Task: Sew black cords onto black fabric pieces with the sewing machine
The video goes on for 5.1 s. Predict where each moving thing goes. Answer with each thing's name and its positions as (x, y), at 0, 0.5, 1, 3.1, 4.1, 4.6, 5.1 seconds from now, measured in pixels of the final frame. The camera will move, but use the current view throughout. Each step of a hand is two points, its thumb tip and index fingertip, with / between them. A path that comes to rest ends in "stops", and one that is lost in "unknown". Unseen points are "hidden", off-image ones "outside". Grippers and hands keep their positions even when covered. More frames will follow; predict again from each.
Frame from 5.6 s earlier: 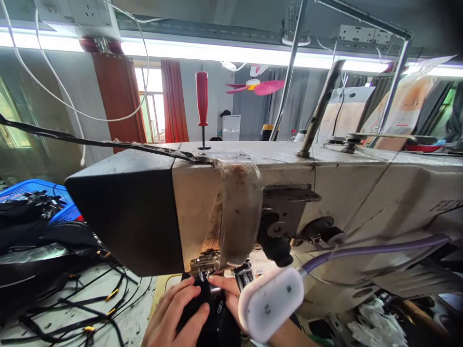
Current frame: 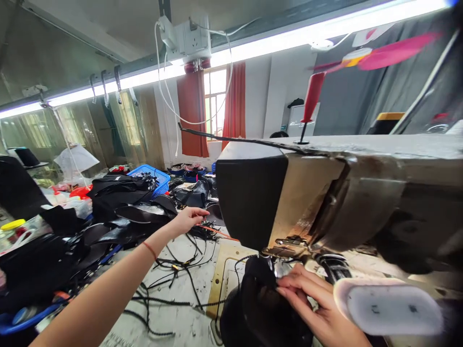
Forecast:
black fabric piece: (259, 308) (262, 304) (261, 298) (266, 301) (262, 297) (264, 294) (260, 302)
black cord: (203, 236) (241, 267) hidden hidden hidden hidden hidden
left hand: (209, 215)/(209, 217) (248, 265)/(248, 260) (265, 262)/(265, 262) (263, 263)/(262, 272) (265, 263)/(261, 277) (252, 255)/(251, 261) (192, 294)/(200, 300)
right hand: (280, 287)/(276, 286) (285, 294)/(274, 289) (287, 297)/(273, 282) (290, 305)/(289, 291) (281, 310)/(268, 297) unknown

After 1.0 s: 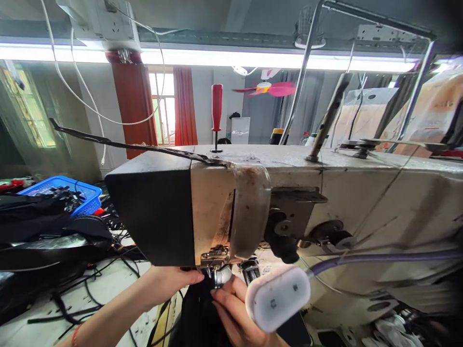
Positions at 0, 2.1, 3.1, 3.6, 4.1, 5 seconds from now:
black fabric piece: (199, 316) (207, 314) (203, 311) (204, 307) (200, 319) (193, 342)
black cord: hidden hidden hidden hidden (114, 316) (119, 327)
left hand: (203, 273)/(205, 270) (203, 272)/(204, 281) (204, 272)/(203, 288) (193, 267)/(192, 274) outside (105, 334)/(106, 340)
right hand: (223, 301)/(210, 292) (227, 308)/(227, 292) (221, 315)/(209, 307) unknown

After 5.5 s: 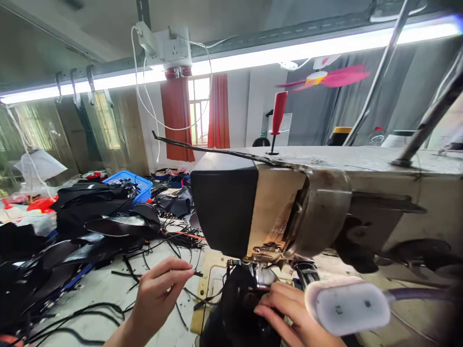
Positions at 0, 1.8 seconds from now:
black fabric piece: (239, 310) (248, 307)
left hand: (186, 273)/(195, 279) (246, 271)/(246, 269)
right hand: (260, 311)/(260, 314) (265, 293)/(250, 274)

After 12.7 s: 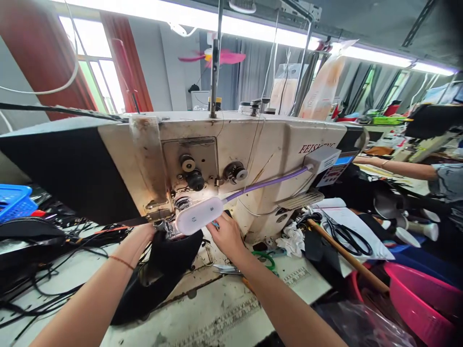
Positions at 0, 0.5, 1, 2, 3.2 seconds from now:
black fabric piece: hidden hidden (130, 285) (163, 258) (169, 253)
light blue thread snips: (215, 225) (247, 237) (281, 251) hidden hidden

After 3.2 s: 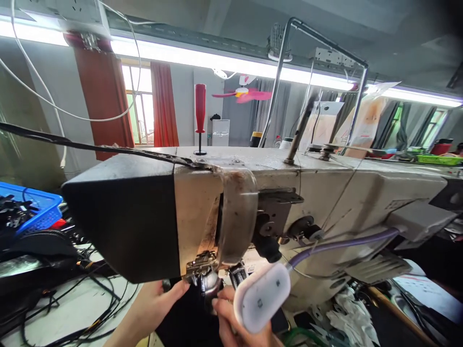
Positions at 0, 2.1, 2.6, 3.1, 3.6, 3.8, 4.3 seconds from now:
black fabric piece: (192, 318) (209, 325) (211, 326) (189, 317) stops
right hand: (217, 317)/(209, 301) (220, 281)/(216, 270) (225, 280)/(216, 276) (224, 282)/(214, 281) (222, 277)/(217, 276) (220, 279)/(219, 268) (224, 281)/(220, 273)

